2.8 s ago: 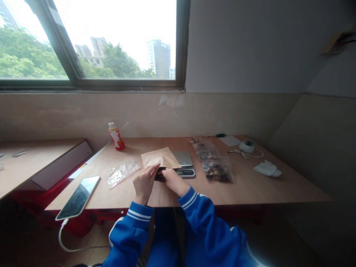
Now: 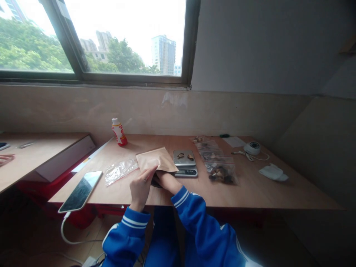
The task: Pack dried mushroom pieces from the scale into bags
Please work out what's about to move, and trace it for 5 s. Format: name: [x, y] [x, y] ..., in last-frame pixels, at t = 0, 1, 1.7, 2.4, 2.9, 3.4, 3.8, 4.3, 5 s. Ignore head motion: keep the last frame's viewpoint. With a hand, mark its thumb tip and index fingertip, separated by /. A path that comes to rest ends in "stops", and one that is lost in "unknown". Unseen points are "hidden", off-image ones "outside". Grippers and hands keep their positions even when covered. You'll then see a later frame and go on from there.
brown dried mushroom pieces: hidden [160, 167] [180, 158] [183, 160] stops
left hand: [153, 171]/[156, 166] [154, 162]/[156, 158] [152, 161]/[154, 158] [152, 162]/[153, 158] [155, 166]/[157, 161] [154, 166]/[156, 162] [156, 168]/[158, 163] [155, 168]/[157, 163] [153, 166]/[154, 162]

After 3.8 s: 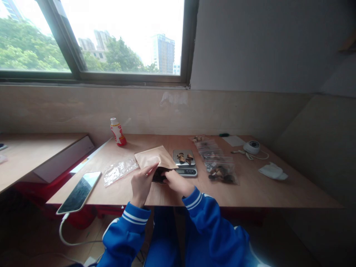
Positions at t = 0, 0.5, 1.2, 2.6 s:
small dried mushroom piece: hidden hidden [168, 177] [183, 154]
left hand: [155, 168]/[157, 163] [154, 168]/[157, 163] [152, 166]/[153, 162] [145, 164]/[146, 160]
right hand: [164, 180]/[158, 180] [161, 181]/[158, 180] [170, 176]/[169, 176] [184, 149]/[183, 150]

